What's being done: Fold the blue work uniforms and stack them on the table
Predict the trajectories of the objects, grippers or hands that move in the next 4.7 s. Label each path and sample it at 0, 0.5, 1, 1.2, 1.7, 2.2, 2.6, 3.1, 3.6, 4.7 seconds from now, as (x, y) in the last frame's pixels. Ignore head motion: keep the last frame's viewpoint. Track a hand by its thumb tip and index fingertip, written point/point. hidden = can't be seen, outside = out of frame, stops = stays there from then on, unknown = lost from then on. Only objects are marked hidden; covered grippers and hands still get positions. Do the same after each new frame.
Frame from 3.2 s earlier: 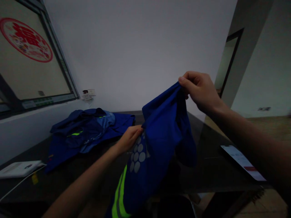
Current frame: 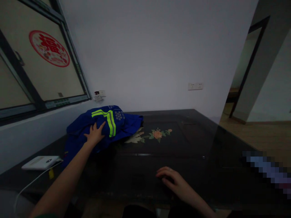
right hand: (161, 178)/(156, 178) (161, 180)/(156, 180) (163, 182)/(156, 180) (162, 175)/(155, 175) (159, 141)/(159, 147) (160, 148)/(157, 148) (160, 148)/(157, 148) stops

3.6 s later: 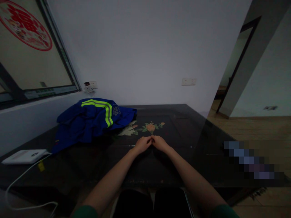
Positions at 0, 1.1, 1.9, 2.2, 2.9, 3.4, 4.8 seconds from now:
blue work shirt with yellow reflective stripes: (90, 119) (90, 119) (90, 119) (90, 119) (90, 117) (118, 133) (151, 167)
left hand: (152, 141)/(153, 143) (152, 141)/(153, 143) (151, 141)/(153, 143) (150, 139)/(150, 141) (90, 130)/(88, 128) (143, 133)/(147, 129) unknown
right hand: (153, 141)/(150, 141) (153, 142)/(150, 141) (153, 142)/(150, 141) (153, 142)/(150, 141) (152, 143)/(149, 142) (145, 142)/(146, 126) (220, 150)/(217, 138)

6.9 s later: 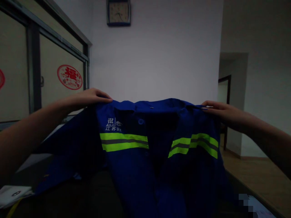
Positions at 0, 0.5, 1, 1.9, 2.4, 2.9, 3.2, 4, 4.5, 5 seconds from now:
blue work shirt with yellow reflective stripes: (155, 167) (148, 132) (149, 178) outside (147, 210) (147, 207) stops
left hand: (112, 100)/(111, 102) (84, 29)/(74, 10) unknown

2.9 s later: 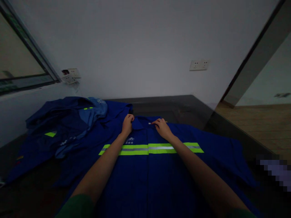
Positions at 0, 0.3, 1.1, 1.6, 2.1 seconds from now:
left hand: (133, 121)/(133, 122) (134, 120)/(134, 118) (132, 118)/(132, 118) (133, 121)/(136, 115) (142, 131)/(143, 130)
right hand: (156, 125)/(152, 124) (158, 125)/(154, 125) (161, 124)/(158, 125) (161, 124)/(157, 125) (152, 129)/(151, 127)

